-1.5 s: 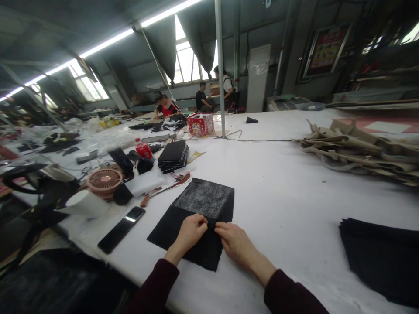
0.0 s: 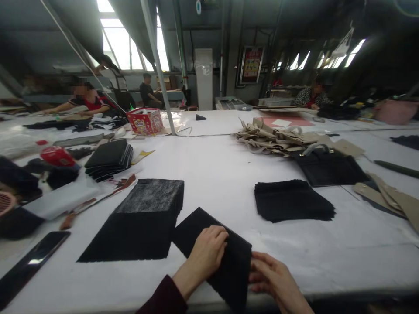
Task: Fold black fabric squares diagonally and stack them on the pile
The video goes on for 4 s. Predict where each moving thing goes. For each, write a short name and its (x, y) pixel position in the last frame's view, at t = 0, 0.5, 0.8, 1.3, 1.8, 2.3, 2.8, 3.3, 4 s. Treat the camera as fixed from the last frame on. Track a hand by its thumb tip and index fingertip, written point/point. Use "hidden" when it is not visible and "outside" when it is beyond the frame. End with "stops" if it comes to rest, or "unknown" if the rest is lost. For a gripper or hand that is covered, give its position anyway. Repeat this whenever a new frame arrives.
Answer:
black fabric piece: (217, 254) (233, 259) (228, 252) (225, 244) (223, 242) stops
left hand: (223, 244)/(230, 240) (229, 241)/(235, 234) (216, 225)/(221, 223) (217, 222)/(222, 221) (214, 220)/(224, 210) stops
right hand: (252, 259)/(248, 256) (240, 220)/(237, 220) (230, 220)/(229, 220) (230, 218)/(225, 215) (229, 221)/(222, 214) stops

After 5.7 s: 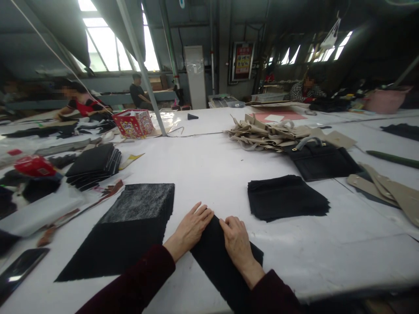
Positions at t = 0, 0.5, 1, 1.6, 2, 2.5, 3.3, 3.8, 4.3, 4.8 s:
black fabric piece: (220, 259) (220, 260) (221, 261) (223, 263) (225, 263) (225, 262) (226, 262) (228, 262) (227, 261) (228, 259)
left hand: (204, 224)/(216, 214) (205, 227)/(220, 217) (208, 230)/(223, 219) (215, 234)/(230, 226) (220, 238)/(234, 229) (222, 241)/(240, 234) (228, 248)/(248, 240) (233, 252)/(253, 245) (237, 254)/(256, 248) (235, 256)/(261, 252)
right hand: (226, 226)/(220, 222) (228, 229)/(223, 227) (232, 233)/(226, 228) (240, 241)/(234, 235) (244, 244)/(238, 239) (249, 248)/(242, 243) (256, 256)/(248, 246) (261, 260)/(253, 248) (265, 266)/(258, 256) (273, 273)/(264, 262)

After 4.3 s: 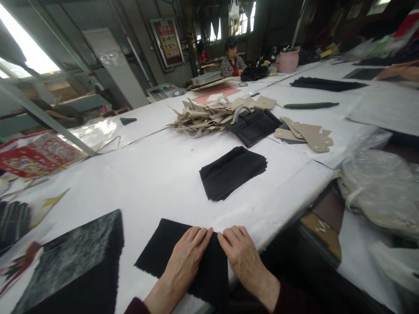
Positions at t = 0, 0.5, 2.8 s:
black fabric piece: (189, 261) (188, 259) (234, 215)
left hand: (198, 247)/(215, 230) (198, 250)/(220, 232) (208, 195)/(208, 202)
right hand: (224, 243)/(218, 237) (230, 246)/(222, 240) (251, 194)/(242, 189)

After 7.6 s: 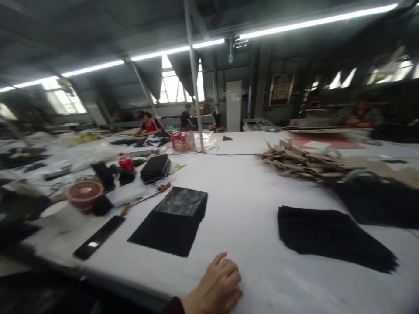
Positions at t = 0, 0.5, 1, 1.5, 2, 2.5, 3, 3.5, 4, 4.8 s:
black fabric piece: (167, 232) (167, 232) (163, 234) (110, 225) (188, 242) (243, 273) (244, 272) (243, 268) (240, 265) (238, 263)
left hand: (240, 291)/(239, 284) (187, 224)/(187, 223) (182, 221)/(184, 222) (91, 222)/(98, 214) (205, 229)/(206, 231) (231, 252)/(237, 244) (236, 247)/(243, 246) (236, 246)/(242, 240) (234, 238)/(240, 228) (231, 236)/(240, 228)

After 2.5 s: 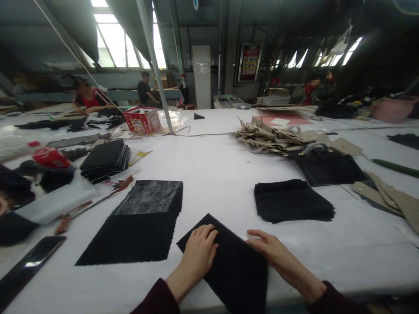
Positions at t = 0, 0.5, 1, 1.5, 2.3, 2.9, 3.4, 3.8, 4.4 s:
black fabric piece: (228, 259) (229, 257) (228, 253) (224, 252) (222, 250) (221, 249) (220, 249) (224, 251) (227, 255)
left hand: (215, 244)/(220, 234) (220, 236)/(226, 233) (219, 236)/(226, 228) (216, 228)/(222, 215) (213, 225)/(221, 215) (213, 225)/(220, 214) (208, 219)/(214, 206) (212, 224)/(220, 213) (214, 222)/(224, 212)
right hand: (250, 238)/(246, 232) (232, 228)/(231, 228) (231, 223)/(228, 221) (229, 226)/(223, 220) (229, 227)/(221, 219) (228, 227)/(221, 220) (229, 228)/(221, 221) (228, 225)/(223, 217) (234, 223)/(227, 219)

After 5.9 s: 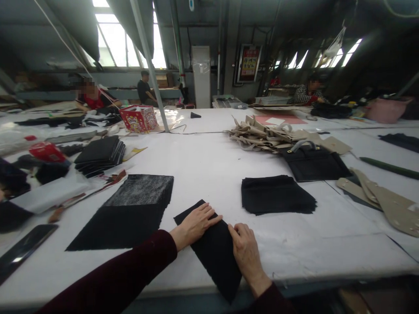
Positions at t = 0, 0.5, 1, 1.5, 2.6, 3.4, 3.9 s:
black fabric piece: (212, 245) (214, 246) (214, 246) (216, 246) (215, 246) (225, 236) (258, 226)
left hand: (210, 223)/(223, 217) (213, 226)/(228, 221) (219, 231)/(236, 227) (222, 235)/(237, 230) (215, 234)/(234, 227) (214, 220)/(216, 219) (239, 212)/(240, 214)
right hand: (234, 234)/(227, 226) (239, 237)/(232, 232) (243, 242)/(236, 236) (246, 247)/(239, 239) (245, 253)/(241, 240) (244, 244)/(247, 241) (290, 221)/(279, 211)

